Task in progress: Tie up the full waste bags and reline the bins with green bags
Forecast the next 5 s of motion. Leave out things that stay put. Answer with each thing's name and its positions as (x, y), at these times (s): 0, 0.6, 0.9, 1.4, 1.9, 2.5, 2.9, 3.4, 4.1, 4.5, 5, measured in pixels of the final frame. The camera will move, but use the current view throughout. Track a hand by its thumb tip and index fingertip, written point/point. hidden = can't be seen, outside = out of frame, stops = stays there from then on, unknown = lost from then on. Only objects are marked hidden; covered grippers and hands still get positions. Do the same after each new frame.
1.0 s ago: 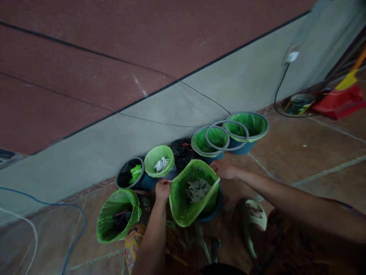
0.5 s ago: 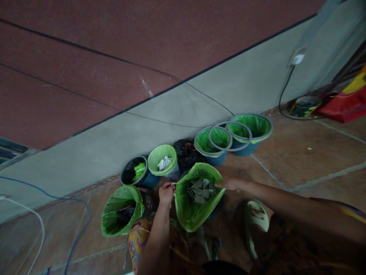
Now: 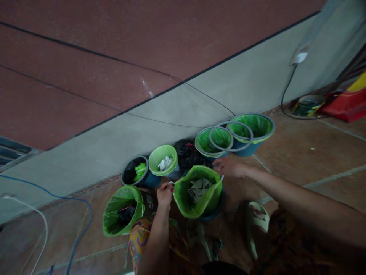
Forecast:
filled green drawstring waste bag: (198, 192) (198, 192) (200, 194) (206, 199) (201, 192) (197, 191) (193, 193) (192, 194) stops
left hand: (173, 184)/(173, 185) (173, 178)/(172, 178) (182, 176)/(183, 178) (190, 171)/(192, 170) (195, 176)/(198, 174) (186, 170)/(188, 174) (188, 170)/(190, 175) (199, 179)/(198, 184) (195, 172)/(198, 176) (195, 172)/(197, 176) (195, 176)/(196, 175)
right hand: (219, 174)/(213, 168) (205, 163)/(202, 160) (201, 168)/(196, 161) (188, 179)/(192, 183) (189, 157)/(193, 167) (220, 182)/(222, 176) (192, 168)/(198, 174) (184, 167)/(191, 173) (202, 176)/(204, 179) (202, 183)/(196, 167) (205, 188)/(207, 191)

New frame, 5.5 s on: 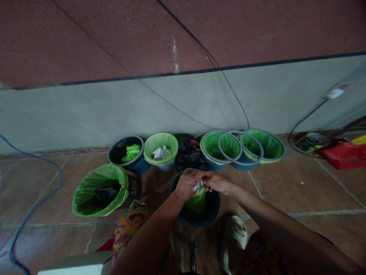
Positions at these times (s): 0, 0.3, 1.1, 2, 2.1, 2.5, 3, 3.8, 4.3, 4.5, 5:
left hand: (200, 181)/(203, 180) (201, 178)/(199, 182) (191, 177)/(190, 181) (205, 179)/(205, 181) (204, 178)/(204, 180) (201, 178)/(198, 178) (198, 179)/(203, 177) (190, 183)/(193, 185) (199, 207)/(198, 192) (195, 199)/(197, 197) (195, 181)/(199, 180)
right hand: (200, 184)/(196, 183) (201, 178)/(200, 179) (214, 179)/(212, 180) (203, 179)/(195, 167) (204, 184)/(195, 177) (202, 179)/(204, 184) (205, 177)/(200, 179) (211, 181)/(209, 183) (201, 204)/(194, 188) (201, 198)/(197, 197) (195, 184)/(195, 186)

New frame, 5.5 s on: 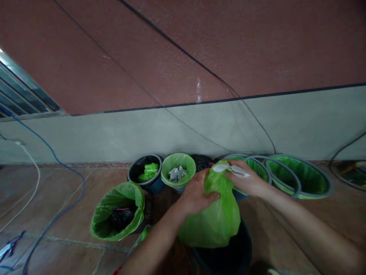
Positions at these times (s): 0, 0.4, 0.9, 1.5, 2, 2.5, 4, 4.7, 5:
filled green drawstring waste bag: (214, 210) (210, 162) (208, 160) (204, 162) (206, 164) stops
empty green bin liner: hidden hidden hidden hidden hidden (149, 257) (180, 212) (198, 212) (222, 223)
left hand: (218, 194)/(214, 171) (208, 159)/(200, 149) (205, 181)/(204, 173) (200, 186)/(201, 184) (204, 199)/(203, 199) (164, 264)/(161, 256) (154, 210)/(167, 213) (193, 187)/(193, 185) (226, 204)/(225, 200)
right hand: (221, 174)/(221, 175) (213, 136)/(213, 138) (207, 164)/(213, 155) (204, 174)/(205, 165) (232, 197)/(225, 191) (188, 218)/(184, 217) (188, 220)/(177, 217) outside (241, 209)/(232, 191)

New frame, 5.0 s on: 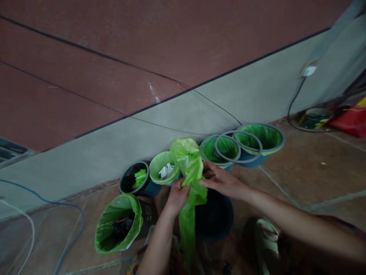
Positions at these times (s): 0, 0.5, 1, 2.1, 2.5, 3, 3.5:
empty green bin liner: (192, 199) (203, 196) (202, 187) (237, 173) (213, 185) (216, 200) (211, 222)
left hand: (193, 182)/(195, 180) (189, 190)/(191, 196) (181, 188)/(185, 185) (190, 221)/(200, 223) (187, 175)/(195, 182) (185, 186)/(189, 189) (176, 189)/(183, 187)
right hand: (200, 182)/(196, 170) (213, 155)/(218, 158) (219, 154)/(218, 145) unknown

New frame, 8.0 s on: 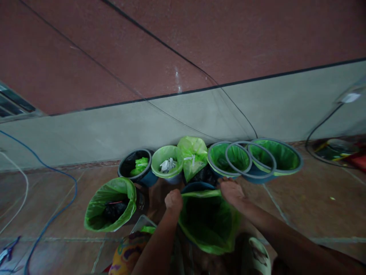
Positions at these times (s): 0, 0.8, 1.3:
left hand: (178, 196)/(180, 197) (178, 199)/(179, 196) (190, 191)/(192, 193)
right hand: (225, 187)/(220, 187) (212, 188)/(212, 189) (213, 191)/(210, 190)

